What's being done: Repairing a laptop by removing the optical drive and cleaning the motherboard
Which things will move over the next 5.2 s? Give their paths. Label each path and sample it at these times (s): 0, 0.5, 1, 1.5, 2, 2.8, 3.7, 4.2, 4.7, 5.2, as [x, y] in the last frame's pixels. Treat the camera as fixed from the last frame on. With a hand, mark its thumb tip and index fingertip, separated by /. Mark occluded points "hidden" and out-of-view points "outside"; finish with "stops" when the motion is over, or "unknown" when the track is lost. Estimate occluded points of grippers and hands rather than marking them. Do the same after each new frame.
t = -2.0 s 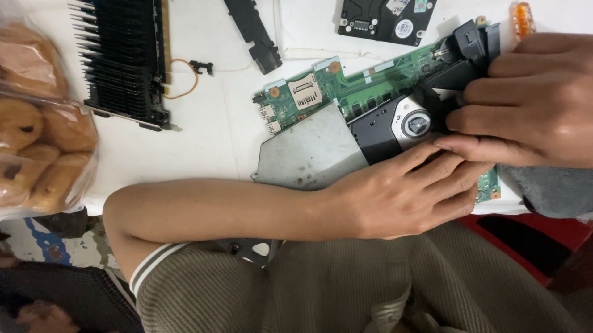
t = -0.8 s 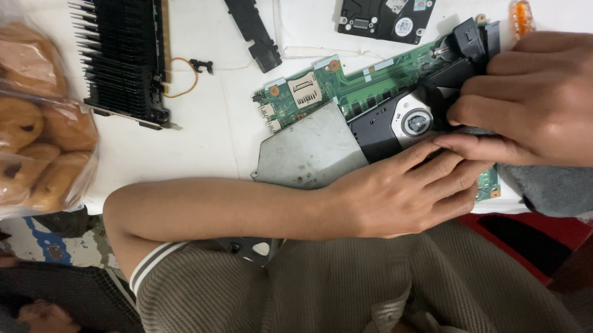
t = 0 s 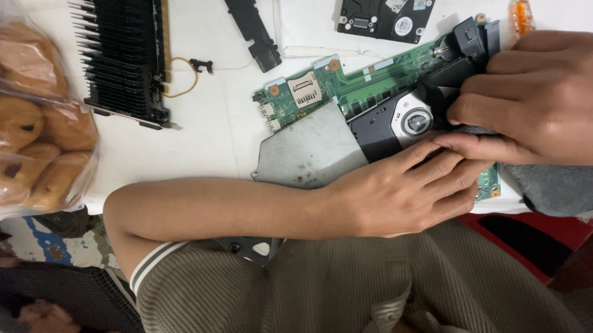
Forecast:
right hand: [440, 143]/[464, 115] [441, 142]/[448, 114] [439, 142]/[460, 116] stops

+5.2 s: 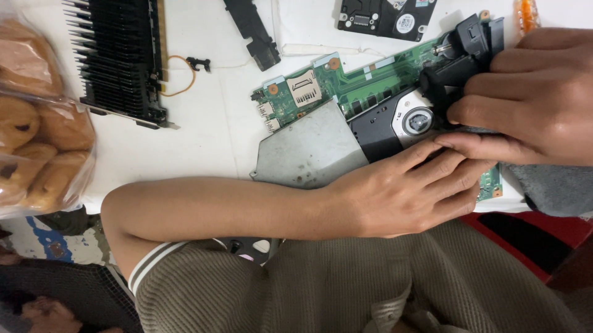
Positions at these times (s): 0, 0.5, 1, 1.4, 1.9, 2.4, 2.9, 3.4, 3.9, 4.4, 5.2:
left hand: [470, 202]/[473, 177] [469, 203]/[469, 179] [467, 200]/[468, 178] [470, 202]/[467, 179] [465, 198]/[469, 178] [466, 197]/[468, 177] [458, 196]/[472, 178] stops
right hand: [442, 142]/[461, 114] [441, 143]/[460, 113] [440, 141]/[461, 114] [441, 143]/[460, 115] [445, 145]/[451, 117] [444, 152]/[449, 115] [438, 154]/[460, 124] [439, 150]/[452, 118] [437, 151]/[477, 124] [439, 151]/[471, 122] [441, 151]/[461, 121]

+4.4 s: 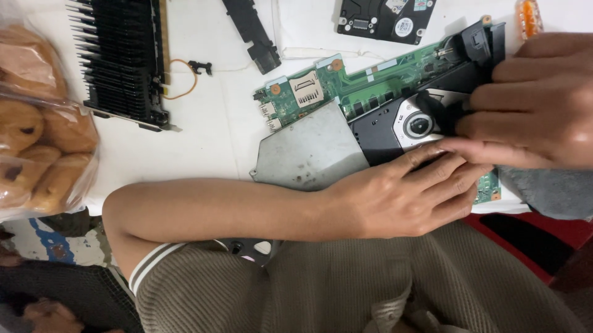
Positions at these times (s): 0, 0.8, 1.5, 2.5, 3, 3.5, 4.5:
left hand: [460, 195]/[470, 180] [462, 199]/[468, 181] [463, 199]/[466, 181] [464, 200]/[469, 181] [464, 204]/[469, 181] [468, 207]/[469, 181] [460, 196]/[465, 179]
right hand: [440, 151]/[472, 122] [441, 150]/[461, 121] [441, 150]/[463, 123] [442, 150]/[464, 123] [443, 149]/[457, 120] [440, 148]/[461, 120] [443, 149]/[457, 119]

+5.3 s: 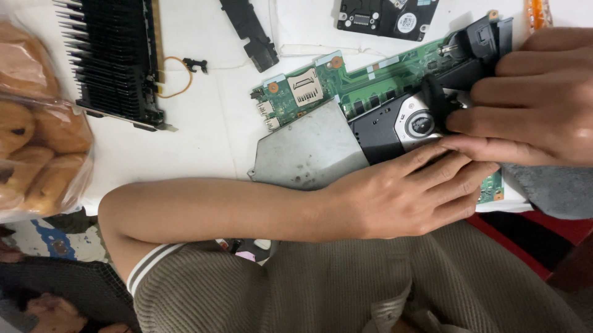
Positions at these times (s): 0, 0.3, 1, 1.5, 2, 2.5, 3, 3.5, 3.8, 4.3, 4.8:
silver and black optical drive: [358, 140] [357, 139] [357, 140] [358, 140] [358, 140] [355, 140] [366, 147] [368, 150] [368, 148] [370, 152] [366, 147]
dark grey cleaning cloth: [558, 187] [558, 186] [561, 190] [564, 190] [567, 196] outside outside outside outside outside outside
left hand: [467, 200]/[469, 179] [467, 198]/[466, 179] [465, 198]/[472, 182] [467, 198]/[473, 180] [461, 203]/[472, 184] [445, 219]/[463, 185] [461, 226]/[471, 187] [465, 228]/[473, 195] [459, 226]/[468, 193] [467, 233]/[474, 195] [464, 231]/[470, 193]
right hand: [446, 147]/[455, 118] [445, 147]/[465, 119] [444, 148]/[475, 125] [450, 150]/[469, 123] [449, 152]/[452, 118] [453, 166]/[447, 134] [457, 164]/[470, 124] [461, 167]/[506, 129] [459, 168]/[513, 136] [464, 170]/[515, 142] [458, 162]/[509, 133]

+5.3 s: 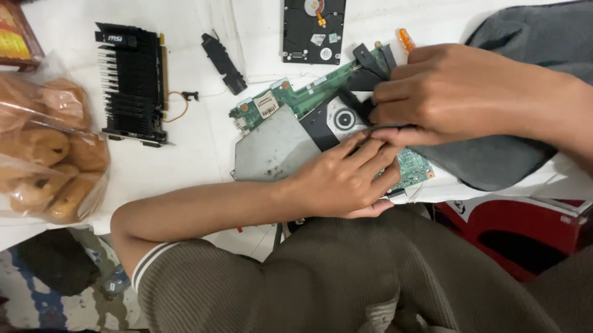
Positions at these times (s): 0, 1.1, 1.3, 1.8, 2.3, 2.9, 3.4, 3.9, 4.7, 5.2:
silver and black optical drive: [313, 141] [314, 141] [315, 142] [317, 141] [318, 145] [318, 147] [341, 121] [329, 9] outside outside
dark grey cleaning cloth: [500, 143] [471, 123] [468, 121] [482, 107] [512, 106] [501, 101] [501, 116] [501, 75] [490, 73] [478, 83]
left hand: [396, 197]/[388, 163] [378, 199]/[395, 164] [373, 207]/[397, 165] [407, 203]/[408, 157] [292, 62]/[270, 80] [321, 122]/[293, 86] [263, 83]/[286, 60] [223, 8]/outside outside [193, 5]/outside
right hand: [379, 138]/[391, 119] [378, 124]/[354, 97] [370, 112]/[347, 81] [406, 30]/[386, 46] [366, 68]/[381, 34] [370, 63]/[376, 42] [410, 1]/[400, 11] outside outside outside

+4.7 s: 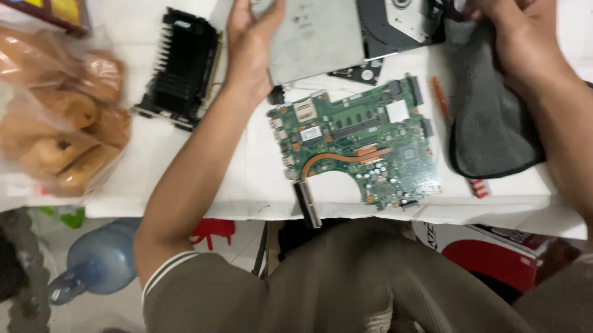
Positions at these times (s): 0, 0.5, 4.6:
silver and black optical drive: [359, 20] [354, 21] [316, 14]
dark grey cleaning cloth: [496, 116] [486, 122] [471, 107]
small teal circuit board: [500, 3] [500, 3] [405, 47]
left hand: [287, 1]/outside [281, 14]/outside [399, 63]/[409, 23]
right hand: outside/[473, 13] [438, 29]/[444, 38] [398, 76]/[435, 67]

